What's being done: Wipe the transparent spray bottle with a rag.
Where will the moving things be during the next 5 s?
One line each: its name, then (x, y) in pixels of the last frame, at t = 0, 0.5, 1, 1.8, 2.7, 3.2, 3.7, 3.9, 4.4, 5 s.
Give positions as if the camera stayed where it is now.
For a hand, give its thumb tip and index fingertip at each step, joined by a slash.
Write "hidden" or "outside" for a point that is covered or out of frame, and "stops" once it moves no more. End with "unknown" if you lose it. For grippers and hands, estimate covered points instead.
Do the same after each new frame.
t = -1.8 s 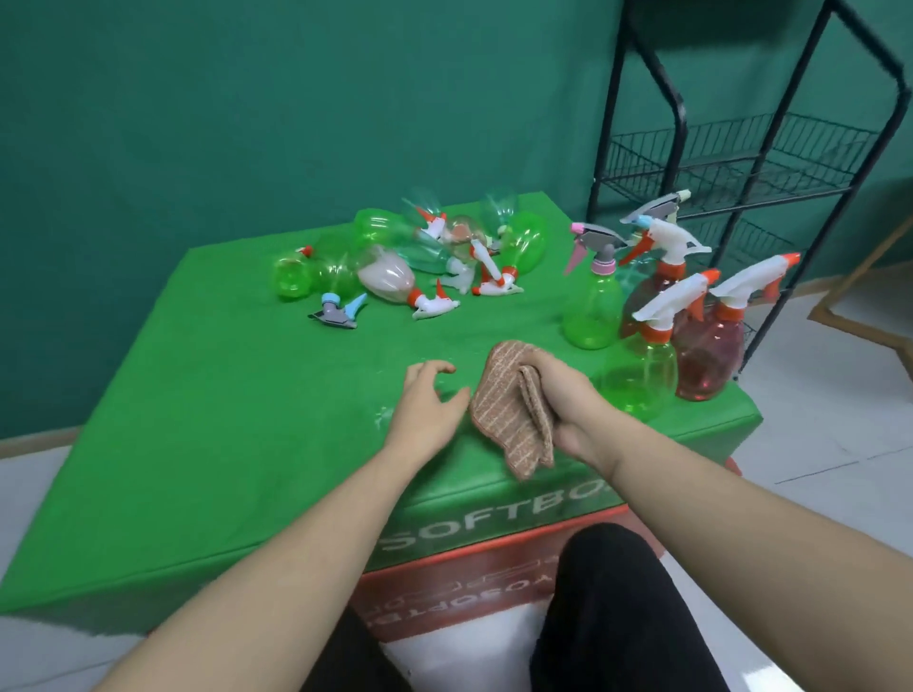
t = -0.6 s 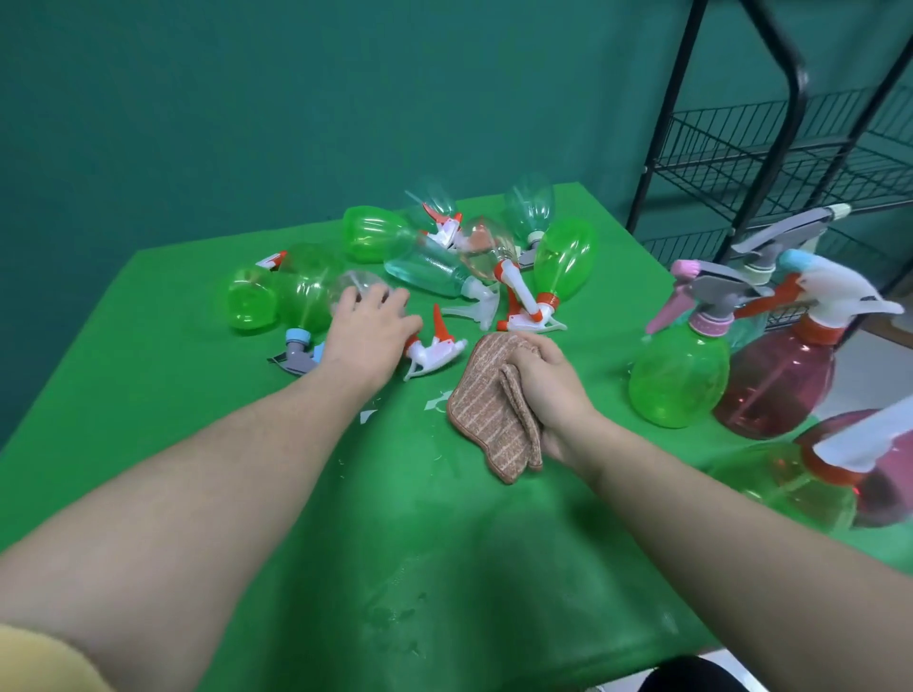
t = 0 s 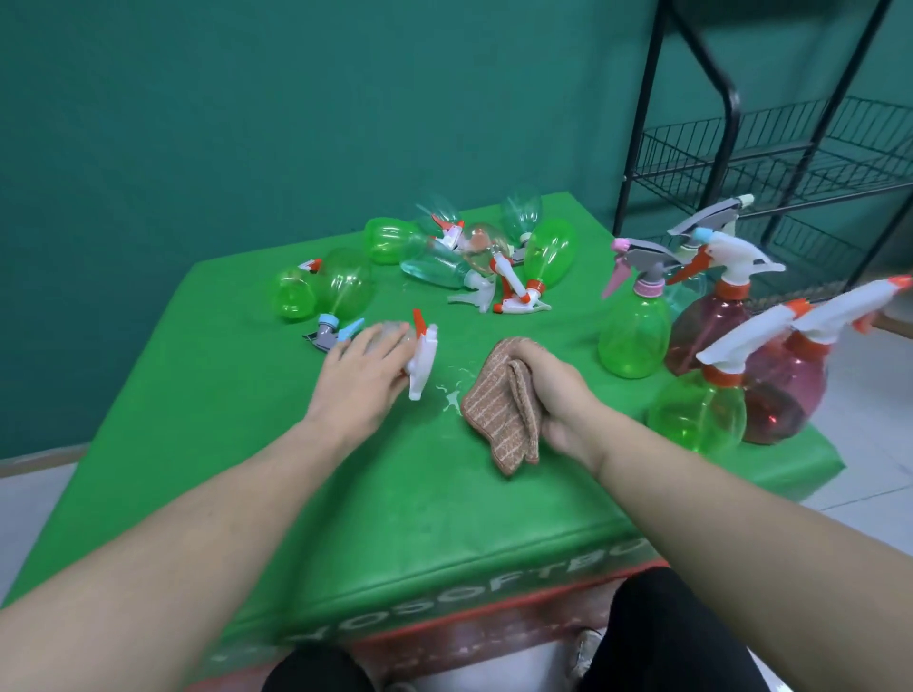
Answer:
transparent spray bottle with white and orange trigger: (392, 348) (330, 469) (283, 489) (322, 489) (338, 478) (337, 475) (334, 466) (338, 479) stops
brown striped rag: (502, 405) (465, 457) (437, 481) (422, 457) (427, 433) (377, 429) (417, 449) (433, 441) (384, 384) (426, 395)
left hand: (403, 379)/(410, 343) (348, 436)/(339, 433) (339, 453)/(329, 422) (364, 493)/(346, 422) (370, 507)/(358, 428) (368, 499)/(351, 418) (367, 487)/(343, 414) (369, 499)/(352, 419) stops
right hand: (499, 353)/(494, 367) (468, 401)/(452, 412) (449, 428)/(445, 395) (406, 406)/(402, 409) (447, 390)/(407, 394) (398, 362)/(353, 399) (431, 412)/(414, 415) (450, 400)/(441, 367) (404, 403)/(373, 358) (441, 372)/(424, 361)

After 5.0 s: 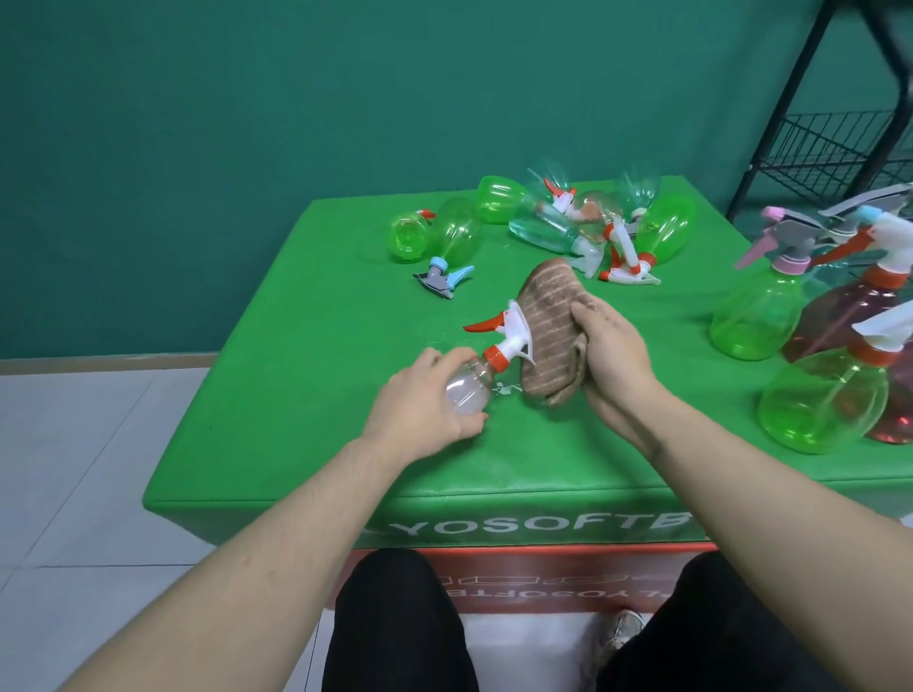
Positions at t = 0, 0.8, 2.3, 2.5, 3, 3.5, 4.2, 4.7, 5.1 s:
brown striped rag: (551, 331) (515, 337) (508, 335) (517, 340) (527, 352) (511, 313) (546, 373) (529, 345) (488, 322)
left hand: (489, 410)/(474, 342) (495, 414)/(486, 357) (498, 408)/(485, 348) (499, 408)/(486, 349) (502, 407)/(479, 344) (497, 410)/(470, 348) (480, 420)/(456, 349) (477, 392)/(465, 359) (475, 395)/(468, 366)
right hand: (571, 310)/(553, 300) (516, 382)/(497, 351) (505, 350)/(492, 341) (529, 367)/(516, 340) (547, 380)/(527, 356) (529, 311)/(510, 308) (564, 346)/(547, 348) (545, 325)/(527, 329) (495, 298)/(473, 307)

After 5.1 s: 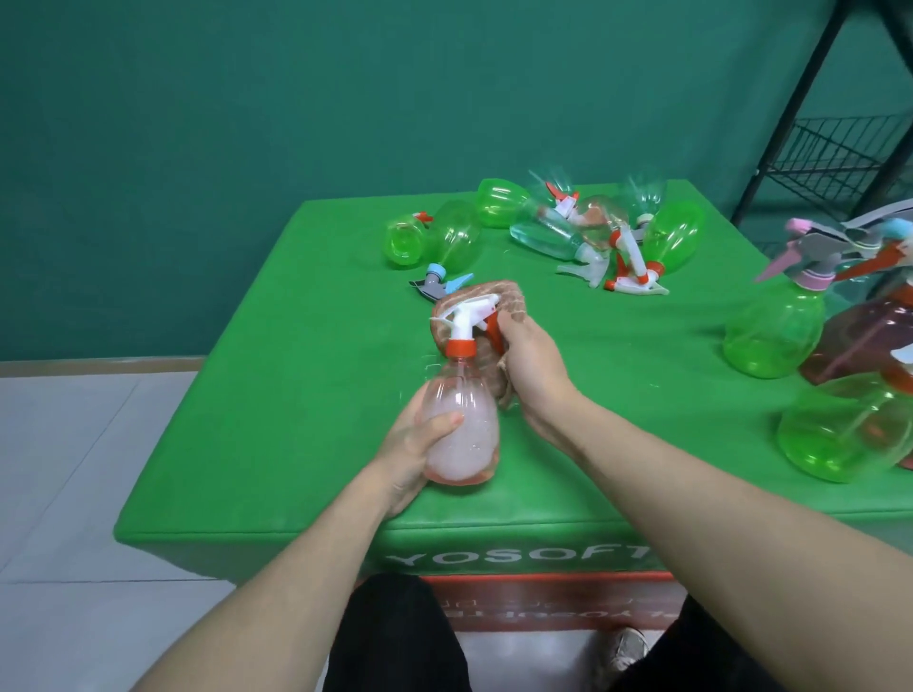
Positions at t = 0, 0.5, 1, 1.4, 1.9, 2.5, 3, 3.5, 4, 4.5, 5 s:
transparent spray bottle with white and orange trigger: (461, 401) (440, 390) (431, 379) (449, 388) (452, 414) (449, 411) (438, 412) (435, 414) (438, 375) (427, 392) (441, 379)
brown striped rag: (491, 340) (501, 379) (523, 343) (462, 294) (440, 322) (443, 343) (438, 341) (428, 374) (423, 423) (403, 376) (417, 416)
left hand: (479, 424)/(469, 386) (445, 389)/(445, 381) (420, 386)/(439, 371) (445, 383)/(437, 359) (462, 402)/(443, 366) (458, 399)/(448, 370) (436, 384)/(464, 380) (436, 399)/(458, 387) (416, 412)/(443, 412) (418, 396)/(447, 378) (415, 410)/(445, 407)
right hand: (499, 314)/(474, 323) (527, 353)/(508, 357) (550, 331)/(521, 317) (462, 314)/(435, 309) (427, 362)/(438, 319) (442, 375)/(430, 358) (423, 372)/(432, 335) (435, 407)/(416, 390) (418, 480)/(393, 446) (405, 384)/(397, 350) (417, 460)/(393, 427)

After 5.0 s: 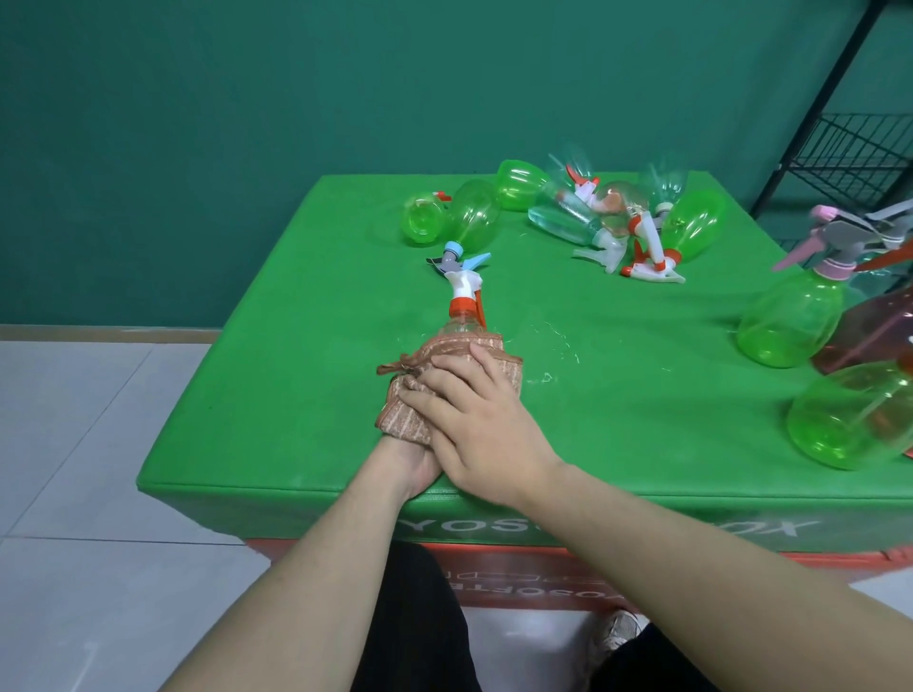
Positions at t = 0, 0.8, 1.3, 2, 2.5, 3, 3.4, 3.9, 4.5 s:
brown striped rag: (435, 382) (425, 341) (430, 365) (430, 379) (432, 339) (438, 383) (441, 394) (433, 345) (436, 377)
left hand: (432, 379)/(462, 377) (438, 358)/(468, 347) (446, 366)/(467, 351) (434, 394)/(446, 365) (434, 374)/(471, 359) (436, 378)/(464, 378) (436, 386)/(465, 382) (453, 369)/(477, 351) (446, 376)/(467, 368)
right hand: (434, 425)/(411, 392) (432, 338)/(427, 317) (441, 374)/(425, 355) (422, 407)/(402, 373) (444, 337)/(440, 312) (440, 413)/(419, 379) (435, 437)/(416, 391) (437, 344)/(440, 312) (439, 393)/(432, 353)

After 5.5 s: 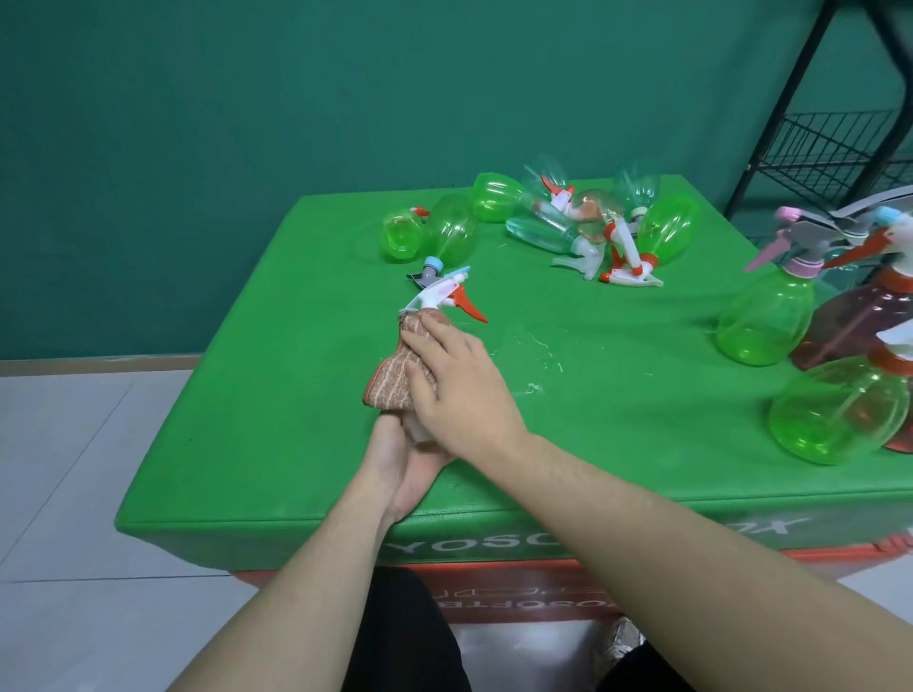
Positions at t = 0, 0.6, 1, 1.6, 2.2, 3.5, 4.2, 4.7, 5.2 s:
transparent spray bottle with white and orange trigger: (425, 374) (431, 367) (426, 377) (425, 377) (443, 388) (450, 388) (440, 378) (445, 381) (428, 383)
brown striped rag: (401, 371) (421, 429) (406, 372) (421, 411) (444, 360) (452, 359) (450, 397) (452, 363) (451, 386)
left hand: (427, 382)/(447, 361) (406, 373)/(470, 395) (433, 383)/(451, 365) (408, 371)/(464, 380) (452, 376)/(461, 362) (455, 386)/(451, 356) (426, 365)/(451, 375) (429, 376)/(460, 371) (402, 373)/(460, 368)
right hand: (410, 365)/(408, 333) (428, 461)/(416, 422) (410, 366)/(413, 324) (438, 427)/(434, 371) (445, 358)/(446, 327) (467, 350)/(456, 325) (462, 441)/(440, 397) (441, 363)/(441, 331) (451, 402)/(438, 364)

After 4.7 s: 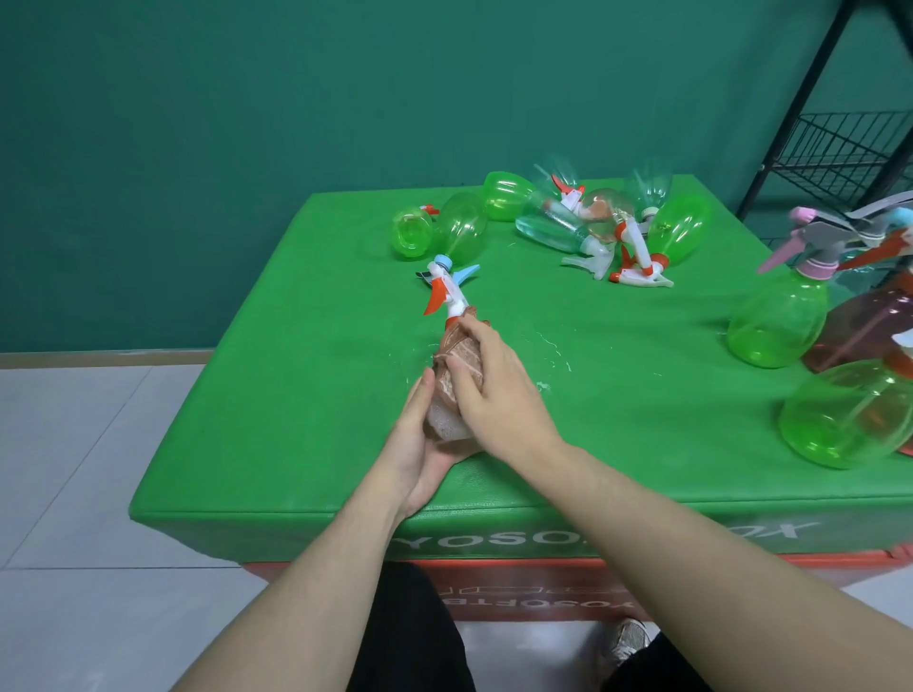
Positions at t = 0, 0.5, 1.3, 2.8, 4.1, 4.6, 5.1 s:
transparent spray bottle with white and orange trigger: (454, 378) (436, 379) (447, 373) (435, 372) (528, 332) (569, 353) (720, 401)
brown striped rag: (461, 360) (460, 383) (452, 356) (440, 351) (551, 421) (614, 443) (877, 515)
left hand: (438, 372)/(468, 368) (411, 369)/(469, 365) (440, 381)/(478, 375) (427, 369)/(461, 358) (580, 387)/(517, 329) (618, 411)/(555, 338) (790, 459)/(679, 361)
right hand: (450, 359)/(451, 328) (460, 398)/(447, 360) (442, 373)/(433, 340) (425, 370)/(414, 329) (568, 351)/(521, 346) (643, 387)/(618, 403) (893, 462)/outside

